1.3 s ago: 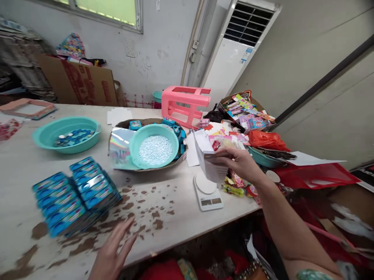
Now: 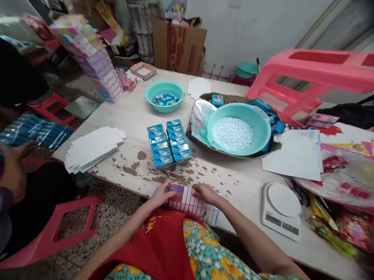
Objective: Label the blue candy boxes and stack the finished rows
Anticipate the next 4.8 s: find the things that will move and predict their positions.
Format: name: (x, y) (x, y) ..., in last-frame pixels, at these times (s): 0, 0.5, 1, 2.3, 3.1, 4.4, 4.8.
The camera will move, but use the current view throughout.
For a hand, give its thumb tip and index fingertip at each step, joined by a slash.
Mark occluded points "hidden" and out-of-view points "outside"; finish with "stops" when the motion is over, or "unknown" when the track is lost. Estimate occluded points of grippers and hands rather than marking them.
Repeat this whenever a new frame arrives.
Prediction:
holographic label sheet: (192, 203) (194, 199) (197, 196) (178, 195) (178, 195) (183, 191) (164, 178)
holographic label strip: hidden hidden (182, 187) (159, 165) (162, 163) stops
holographic label strip: hidden hidden hidden hidden hidden (179, 187) (177, 179)
left hand: (174, 194)/(175, 184) (183, 181)/(184, 183) (181, 180)/(183, 182) (149, 164)/(148, 172) (161, 179)/(155, 168) (176, 178)/(178, 179) (172, 178)/(174, 183)
right hand: (194, 195)/(195, 195) (194, 185)/(193, 181) (185, 189)/(183, 183) (160, 160)/(162, 163) (166, 170)/(163, 159) (183, 186)/(183, 188) (176, 172)/(178, 175)

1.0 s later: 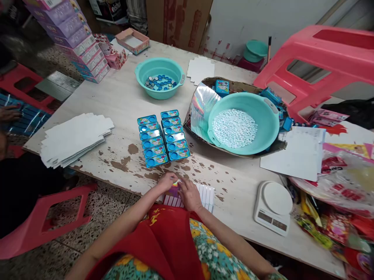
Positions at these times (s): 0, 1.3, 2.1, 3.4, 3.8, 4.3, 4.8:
holographic label sheet: (193, 197) (172, 205) (172, 205) (179, 197) (156, 200) stops
holographic label strip: (176, 184) (149, 165) (153, 162) stops
holographic label strip: hidden hidden hidden (174, 185) (172, 183) (148, 153) (149, 153)
left hand: (176, 179)/(178, 181) (138, 167)/(138, 177) (153, 182)/(147, 168) (171, 176)/(173, 177) (166, 185)/(168, 191) (138, 153)/(138, 151) (143, 162)/(141, 151)
right hand: (180, 189)/(178, 183) (152, 163)/(155, 165) (159, 174)/(156, 161) (178, 189)/(179, 190) (172, 179)/(174, 183) (151, 149)/(151, 152) (150, 158)/(147, 149)

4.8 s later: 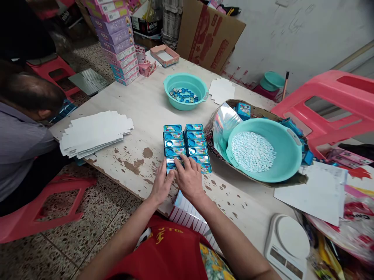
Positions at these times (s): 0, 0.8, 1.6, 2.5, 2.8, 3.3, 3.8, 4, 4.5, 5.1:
holographic label sheet: (189, 215) (199, 214) (198, 214) (190, 212) (190, 212) (202, 213) (225, 221) (234, 225) (234, 217) (233, 210)
holographic label strip: hidden (185, 195) (184, 197) (171, 153) (173, 153) (176, 150) stops
left hand: (169, 170)/(166, 158) (183, 194)/(185, 194) unknown
right hand: (177, 168)/(175, 159) (189, 197)/(189, 188) (187, 202)/(187, 205) (178, 149)/(179, 151) (180, 147)/(184, 142) (229, 205)/(232, 205) (255, 227)/(248, 220) (255, 222)/(251, 217) (260, 219)/(259, 214) (260, 215)/(257, 211)

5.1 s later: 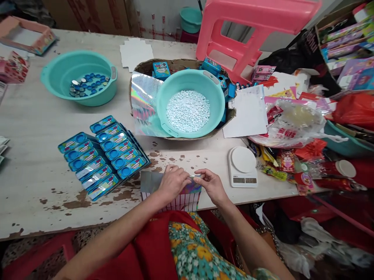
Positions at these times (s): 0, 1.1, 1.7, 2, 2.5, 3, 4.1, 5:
holographic label sheet: (170, 192) (173, 200) (151, 242) (141, 247) (147, 219) (150, 210) (143, 213) (143, 213)
holographic label strip: hidden hidden hidden hidden hidden (173, 184) (113, 186) (86, 161)
left hand: (190, 181)/(188, 179) (154, 186)/(150, 193) (121, 229)/(126, 229) (115, 240)/(116, 239) (149, 205)/(148, 195) (168, 187)/(168, 191) (94, 201)/(101, 200) (73, 185)/(73, 186)
right hand: (195, 179)/(195, 174) (197, 179)/(201, 183) (185, 217)/(190, 217) (169, 225)/(177, 225) (167, 197)/(177, 199) (175, 190)/(170, 182) (104, 189)/(110, 188) (81, 160)/(75, 154)

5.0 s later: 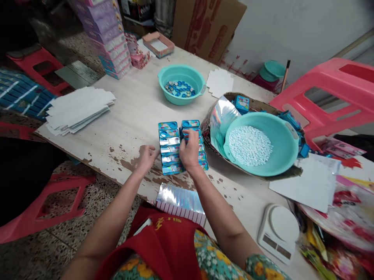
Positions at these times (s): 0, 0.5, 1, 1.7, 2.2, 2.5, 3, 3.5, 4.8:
blue candy box: (168, 125) (168, 125) (168, 125) (168, 125) (168, 125) (168, 125) (169, 126) (167, 125) (166, 105)
holographic label strip: hidden hidden (201, 197) (218, 194) (164, 133) (166, 134) stops
left hand: (158, 152)/(154, 153) (200, 196)/(201, 193) (203, 192)/(201, 195) (215, 194)/(213, 200) (158, 135)/(158, 131) (161, 136)/(160, 135) (174, 121)/(174, 119) (180, 118)/(180, 119) (161, 101)/(164, 83)
right hand: (186, 141)/(185, 135) (207, 202)/(211, 195) (207, 204)/(206, 196) (223, 192)/(226, 196) (169, 131)/(171, 134) (171, 131)/(177, 127) (164, 149)/(166, 139) (161, 151)/(164, 141) (169, 112)/(167, 100)

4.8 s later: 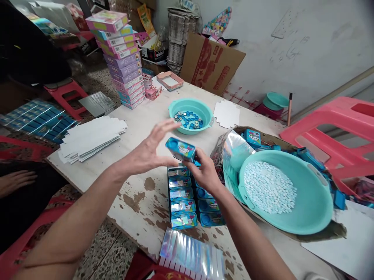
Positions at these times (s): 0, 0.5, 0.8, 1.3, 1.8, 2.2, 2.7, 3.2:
holographic label sheet: (192, 256) (192, 256) (192, 256) (192, 256) (192, 256) (191, 260) (187, 260) (196, 267)
blue candy box: (181, 149) (176, 154) (185, 156) (184, 165) stops
holographic label strip: hidden hidden hidden hidden hidden hidden (217, 257) (233, 272)
left hand: (181, 160)/(183, 137) (179, 155)/(183, 149) (189, 155)/(193, 151) (188, 167)/(193, 159) (194, 249)/(200, 241) (218, 253)/(213, 253) (217, 252)/(212, 257) (238, 277)/(239, 263)
right hand: (184, 161)/(184, 147) (172, 203)/(178, 181) (174, 201)/(180, 179) (176, 202)/(184, 179) (247, 244)/(245, 239) (232, 266)/(233, 255) (223, 271)/(219, 256) outside

